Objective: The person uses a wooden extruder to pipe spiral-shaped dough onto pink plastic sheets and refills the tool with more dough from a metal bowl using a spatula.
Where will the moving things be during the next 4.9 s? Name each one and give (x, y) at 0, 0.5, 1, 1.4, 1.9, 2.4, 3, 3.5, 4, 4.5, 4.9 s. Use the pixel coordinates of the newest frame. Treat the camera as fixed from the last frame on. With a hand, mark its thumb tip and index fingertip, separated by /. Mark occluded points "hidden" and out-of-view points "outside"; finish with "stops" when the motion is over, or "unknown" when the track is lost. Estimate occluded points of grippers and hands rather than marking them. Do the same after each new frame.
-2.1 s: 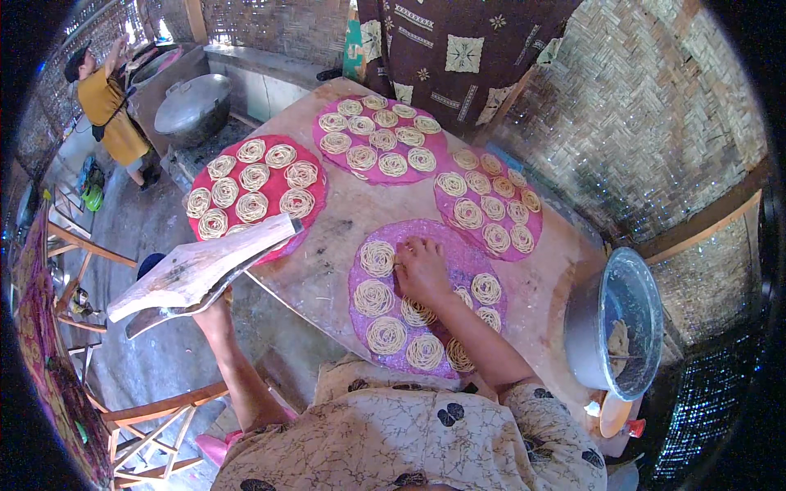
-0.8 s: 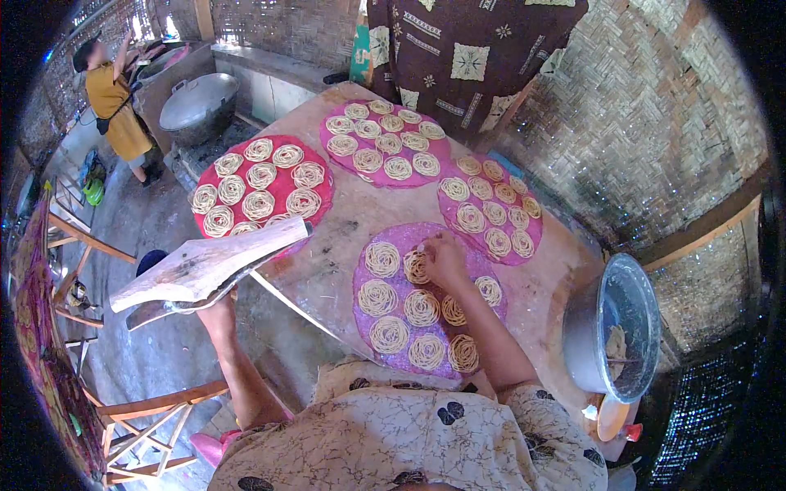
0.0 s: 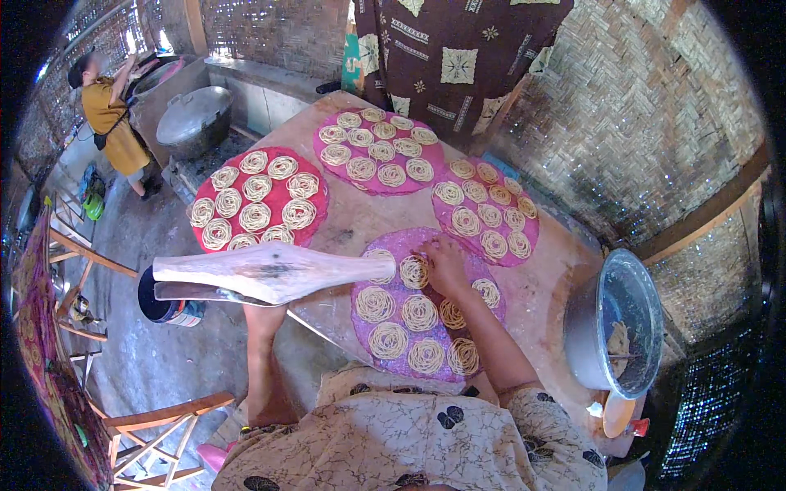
wooden dough extruder with brass barrel: (268, 273) (457, 222) (559, 291) (565, 305) (569, 304) (546, 296) (471, 252) (479, 240) (473, 235) (464, 242) (460, 231)
left hand: (288, 284)/(275, 267) (439, 256)/(446, 193) (403, 263)/(414, 264) (399, 268)/(409, 268) (398, 270)/(410, 271) (436, 226)/(448, 210) (416, 177)/(432, 187) (410, 168)/(427, 176) (416, 161)/(430, 174) (407, 164)/(412, 177) (386, 139)/(397, 158)
right hand: (424, 258)/(420, 249) (508, 258)/(474, 269) (575, 312)/(526, 317) (575, 332)/(531, 327) (576, 331)/(533, 325) (566, 321)/(520, 321) (504, 253)/(487, 284) (511, 245)/(508, 285) (508, 248)/(502, 279) (493, 252)/(460, 256) (464, 280)/(453, 282)

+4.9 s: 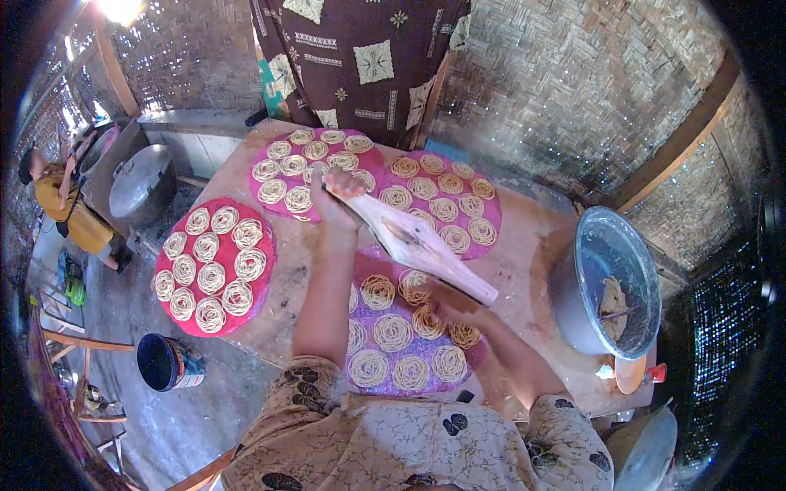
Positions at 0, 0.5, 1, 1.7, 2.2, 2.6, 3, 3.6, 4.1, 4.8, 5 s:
wooden dough extruder with brass barrel: (411, 242) (398, 228) (391, 216) (415, 215) (421, 208) (427, 205) (453, 220) (438, 393) (553, 398) (617, 256) (661, 227)
left hand: (310, 167)/(325, 184) (314, 175)/(333, 186) (305, 167)/(320, 177) (335, 156)/(359, 165) (395, 212)/(403, 213) (385, 236)/(381, 231) (362, 265)/(351, 234) (468, 409)/(478, 392) (548, 421)/(555, 405) (630, 269)/(630, 252) (676, 213)/(671, 197)
right hand: (430, 288)/(420, 289) (426, 220)/(435, 257) (424, 210)/(437, 245) (451, 217)/(459, 245) (454, 213)/(455, 245) (460, 218)/(455, 242) (484, 259)/(479, 265) (475, 372)/(484, 368) (537, 440)/(534, 422) (680, 290)/(668, 278) (622, 295)/(613, 295)

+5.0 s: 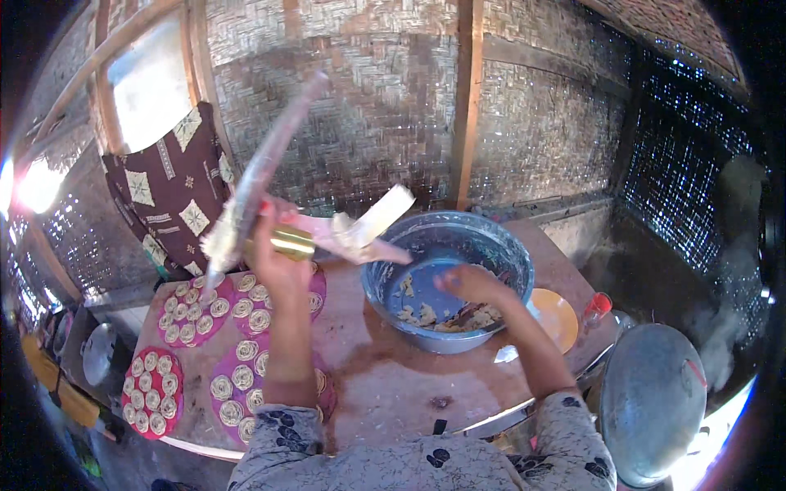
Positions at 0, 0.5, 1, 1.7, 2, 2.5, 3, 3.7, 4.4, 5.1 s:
wooden dough extruder with brass barrel: (260, 231) (308, 248) (315, 261) (318, 288) (294, 290) (221, 240) (235, 284) (349, 252) (356, 252) (357, 252)
wooden spatula: (457, 322) (466, 308) (464, 301) (388, 352) (397, 385) (462, 296) (435, 331) (419, 249) (452, 237) (458, 236)
left hand: (263, 211)/(269, 200) (302, 224)/(319, 244) (311, 239)/(327, 261) (315, 271)/(329, 292) (286, 269)/(301, 286) (233, 244)/(225, 230) (257, 289)/(250, 268) (359, 259)/(356, 238) (381, 264)/(371, 235) (377, 255)/(369, 233)
right hand: (447, 280)/(450, 284) (470, 297)/(469, 295) (480, 289)/(476, 286) (419, 352)/(399, 345) (442, 367)/(420, 362) (474, 299)/(475, 298) (424, 327)/(432, 328) (440, 267)/(430, 263) (483, 258)/(474, 247) (489, 261)/(484, 252)

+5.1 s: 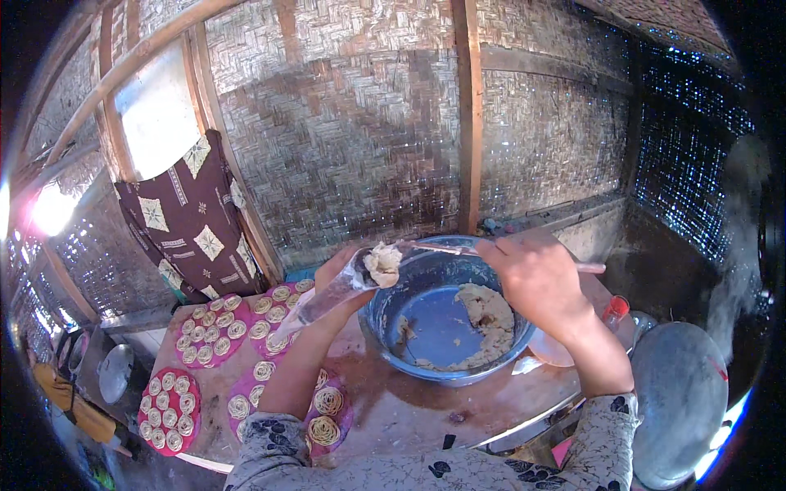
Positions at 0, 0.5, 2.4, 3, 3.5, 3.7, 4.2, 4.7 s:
wooden dough extruder with brass barrel: (365, 271) (386, 286) (354, 318) (399, 413) (399, 415) (398, 419) (421, 398) (344, 409)
wooden spatula: (461, 250) (461, 288) (427, 332) (427, 332) (427, 332) (427, 332) hidden hidden
left hand: (385, 274)/(376, 253) (397, 296)/(385, 269) (338, 298)/(343, 291) (402, 451)/(408, 423) (405, 437)/(404, 422) (391, 447)/(383, 428) (309, 442)/(297, 429) outside
right hand: (494, 273)/(488, 264) (466, 299)/(455, 287) (440, 336)/(399, 385) (422, 436)/(407, 366) (412, 418)/(407, 381) (433, 421)/(417, 405) (370, 442)/(360, 431) outside/(336, 490)

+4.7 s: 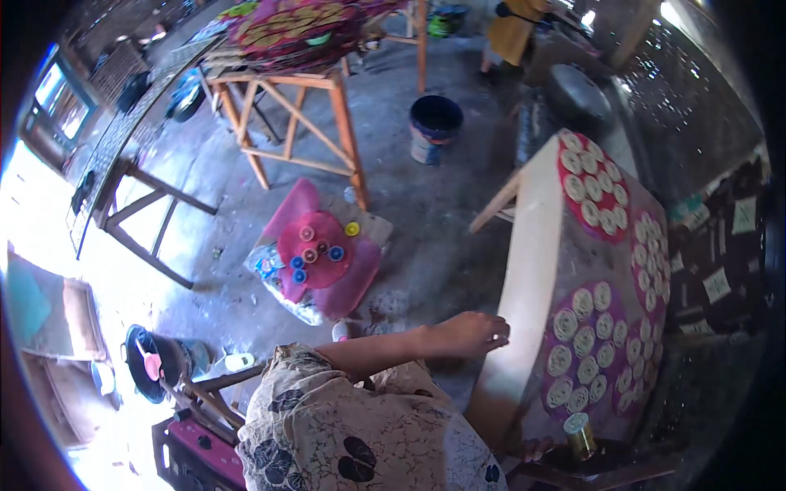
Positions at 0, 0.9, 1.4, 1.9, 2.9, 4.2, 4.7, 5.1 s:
wooden dough extruder with brass barrel: (589, 459) (466, 317) (456, 262) (459, 268) outside outside outside outside
round pink plastic sheet: (301, 227) (301, 227) (295, 213) (270, 158) (722, 302) (702, 357) (595, 360) (581, 353)
left hand: (502, 343)/(500, 337) (330, 246)/(329, 234) (328, 211)/(321, 206) (252, 168)/(252, 157) (717, 331)/(735, 330) (716, 313)/(731, 301) (610, 299)/(627, 294) (593, 292)/(608, 279)
right hand: (504, 397)/(500, 374) (367, 305)/(375, 304) (371, 273)/(377, 279) (385, 261)/(387, 268) outside/(571, 487) outside outside/(578, 486) outside/(585, 470)

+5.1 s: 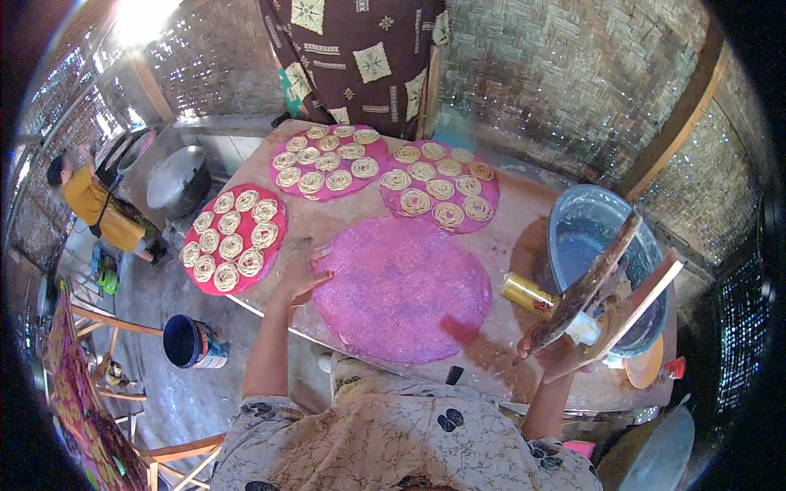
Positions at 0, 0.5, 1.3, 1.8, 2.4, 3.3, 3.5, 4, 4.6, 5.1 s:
wooden dough extruder with brass barrel: (571, 319) (432, 320) (602, 310) (448, 328) (355, 264) (330, 266) (342, 261) (329, 266) (333, 266) (344, 255)
round pink plastic sheet: (402, 290) (362, 305) (402, 288) (395, 304) stops
left hand: (332, 275)/(324, 247) (343, 225)/(367, 150) (320, 270)/(309, 268) (365, 258)/(369, 188) (251, 201)/(288, 188) (226, 229)/(248, 221) (240, 228)/(264, 219) (237, 240)/(274, 230) (298, 283)/(315, 281) (333, 312)/(331, 303)
right hand: (597, 343)/(541, 319) (525, 311)/(451, 309) (588, 335)/(524, 308) (543, 312)/(469, 305) (390, 247)/(376, 277) (349, 260)/(364, 287) (362, 255)/(383, 281) (353, 266)/(364, 288) (364, 273)/(367, 293) (377, 263)/(374, 281)

